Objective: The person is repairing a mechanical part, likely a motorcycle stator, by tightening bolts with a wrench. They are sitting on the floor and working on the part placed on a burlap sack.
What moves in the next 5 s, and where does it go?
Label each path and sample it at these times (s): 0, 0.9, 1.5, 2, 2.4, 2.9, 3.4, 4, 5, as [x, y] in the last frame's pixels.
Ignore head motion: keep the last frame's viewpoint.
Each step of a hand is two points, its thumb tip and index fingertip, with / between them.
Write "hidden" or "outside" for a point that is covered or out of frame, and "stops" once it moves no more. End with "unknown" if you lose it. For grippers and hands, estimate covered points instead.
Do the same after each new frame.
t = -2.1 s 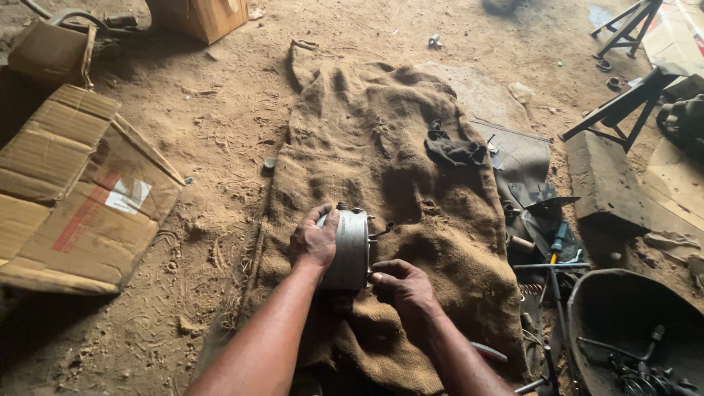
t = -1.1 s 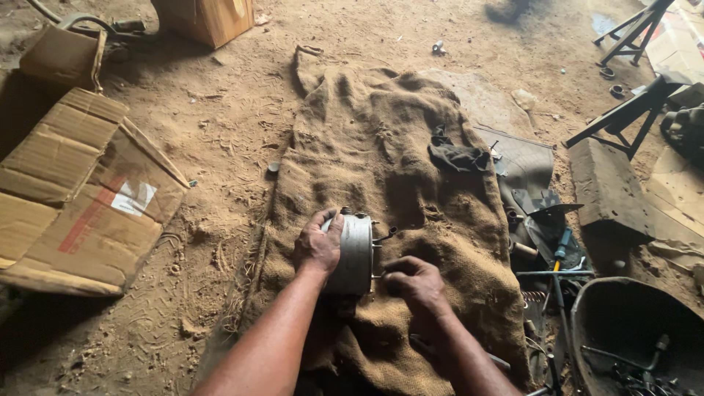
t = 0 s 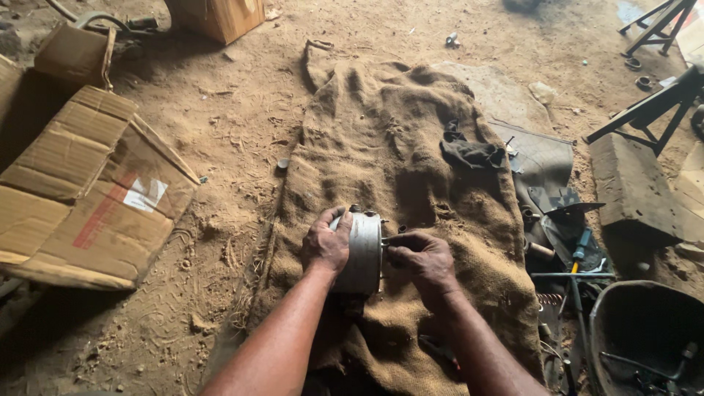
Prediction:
left hand: [349, 213]/[342, 211] [351, 215]/[342, 210] [352, 214]/[344, 211] [349, 212]/[342, 209] [353, 214]/[344, 211] [351, 212]/[344, 210] [352, 211]/[343, 208] [353, 218]/[353, 208] [386, 242]/[355, 219]
right hand: [391, 248]/[388, 242] [396, 239]/[393, 249] [391, 246]/[387, 245] [390, 243]/[386, 243] [394, 234]/[396, 258] [394, 235]/[392, 246] [391, 235]/[395, 245] [468, 285]/[469, 288] [402, 265]/[396, 258]

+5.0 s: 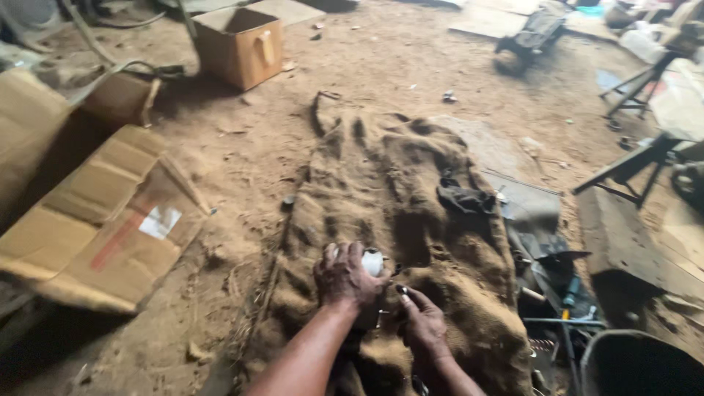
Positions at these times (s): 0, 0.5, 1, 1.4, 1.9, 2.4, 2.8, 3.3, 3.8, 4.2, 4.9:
silver ring wrench: [408, 308] [399, 316] [401, 302] [395, 312] [404, 301] [415, 281] [398, 246] [391, 289] [385, 285] [389, 311] [387, 242]
left hand: [388, 270]/[360, 247] [386, 271]/[358, 248] [386, 271]/[356, 248] [385, 272]/[355, 248] [388, 269]/[358, 245] [387, 271]/[360, 249] [383, 268]/[359, 249] [383, 270]/[356, 248] [371, 268]/[346, 250] [375, 268]/[348, 247] [368, 268]/[346, 249]
right hand: [402, 295]/[397, 288] [401, 279]/[393, 281] [395, 274]/[388, 276] [396, 275]/[389, 282] [400, 294]/[396, 288] [399, 276]/[392, 275] [392, 241]/[399, 248] [386, 283]/[385, 271] [383, 291]/[383, 285] [381, 354]/[395, 295] [381, 235]/[379, 241]

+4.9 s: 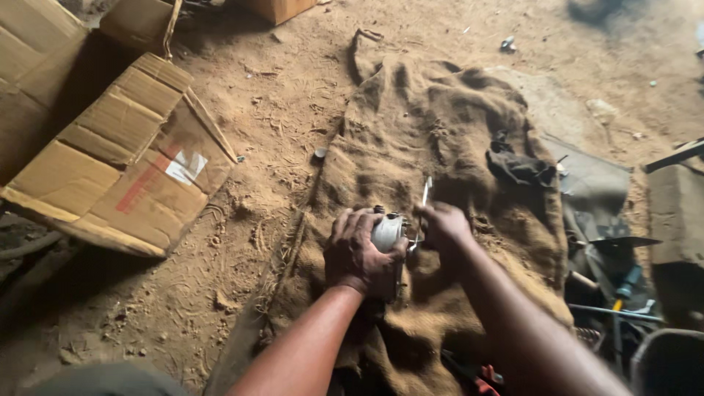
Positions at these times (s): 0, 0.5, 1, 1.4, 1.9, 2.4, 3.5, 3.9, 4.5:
silver ring wrench: [422, 213] [412, 297] [449, 221] [416, 263] [454, 313] [420, 273] [417, 284] [448, 322] [422, 295]
right hand: [417, 206]/[414, 212] [420, 284]/[404, 316] [450, 211]/[427, 238] [427, 251]/[417, 272] [460, 245]/[415, 280] [445, 236]/[420, 264] [436, 254]/[415, 275] [454, 256]/[417, 288] [445, 256]/[418, 285]

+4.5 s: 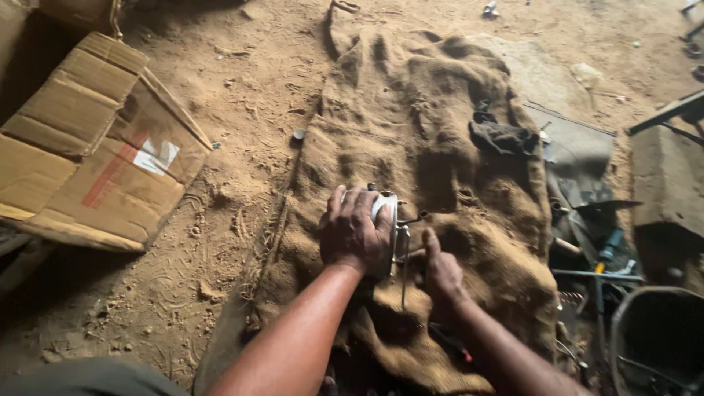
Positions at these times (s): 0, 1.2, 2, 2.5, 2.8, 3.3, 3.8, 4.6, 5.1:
silver ring wrench: [405, 268] [410, 315] [406, 271] [384, 374] [384, 374] [384, 374] [371, 358] [431, 291] [418, 252]
right hand: [430, 228]/[405, 259] [430, 235]/[401, 276] [414, 250]/[406, 260] [381, 243]/[374, 250] [392, 228]/[396, 229] [390, 217]/[396, 239] [376, 353]/[384, 337] [425, 263]/[411, 263] [408, 230]/[397, 239]

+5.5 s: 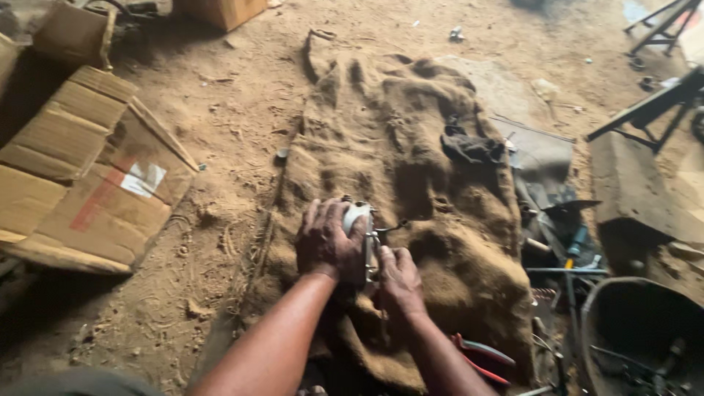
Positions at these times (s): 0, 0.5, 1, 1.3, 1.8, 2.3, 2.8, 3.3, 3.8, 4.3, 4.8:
silver ring wrench: [382, 284] [408, 261] [399, 222] [395, 224] [383, 238] [361, 243] [369, 198] [364, 256] [325, 258] [364, 168] [373, 277]
left hand: [360, 221]/[345, 206] [366, 222]/[346, 207] [366, 221]/[346, 208] [366, 222]/[345, 208] [365, 220]/[346, 206] [369, 225]/[346, 206] [376, 236]/[341, 205] [360, 223]/[326, 209] [363, 226]/[335, 207] [370, 229]/[333, 202] [373, 229]/[339, 205]
right hand: [382, 256]/[375, 265] [417, 237]/[403, 241] [416, 209]/[407, 207] [413, 210]/[403, 209] [404, 222]/[397, 225] [372, 230]/[374, 234] [382, 204]/[387, 192] [364, 269]/[376, 269] [363, 237]/[358, 253] [370, 181]/[369, 184] [380, 269]/[387, 276]

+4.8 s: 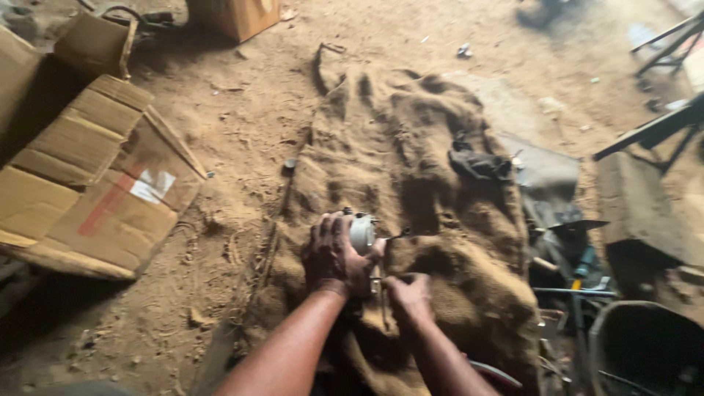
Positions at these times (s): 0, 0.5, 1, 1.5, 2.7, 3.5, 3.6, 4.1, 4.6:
silver ring wrench: [384, 291] [385, 292] [400, 238] [392, 218] [396, 190] [384, 286] [384, 297] [389, 212] [369, 296]
right hand: [388, 282]/[394, 288] [377, 324]/[383, 324] [402, 233]/[381, 233] [386, 218]/[384, 227] [394, 200]/[386, 196] [385, 280]/[383, 310] [375, 289]/[383, 318] [390, 232]/[378, 231] [377, 288]/[373, 288]

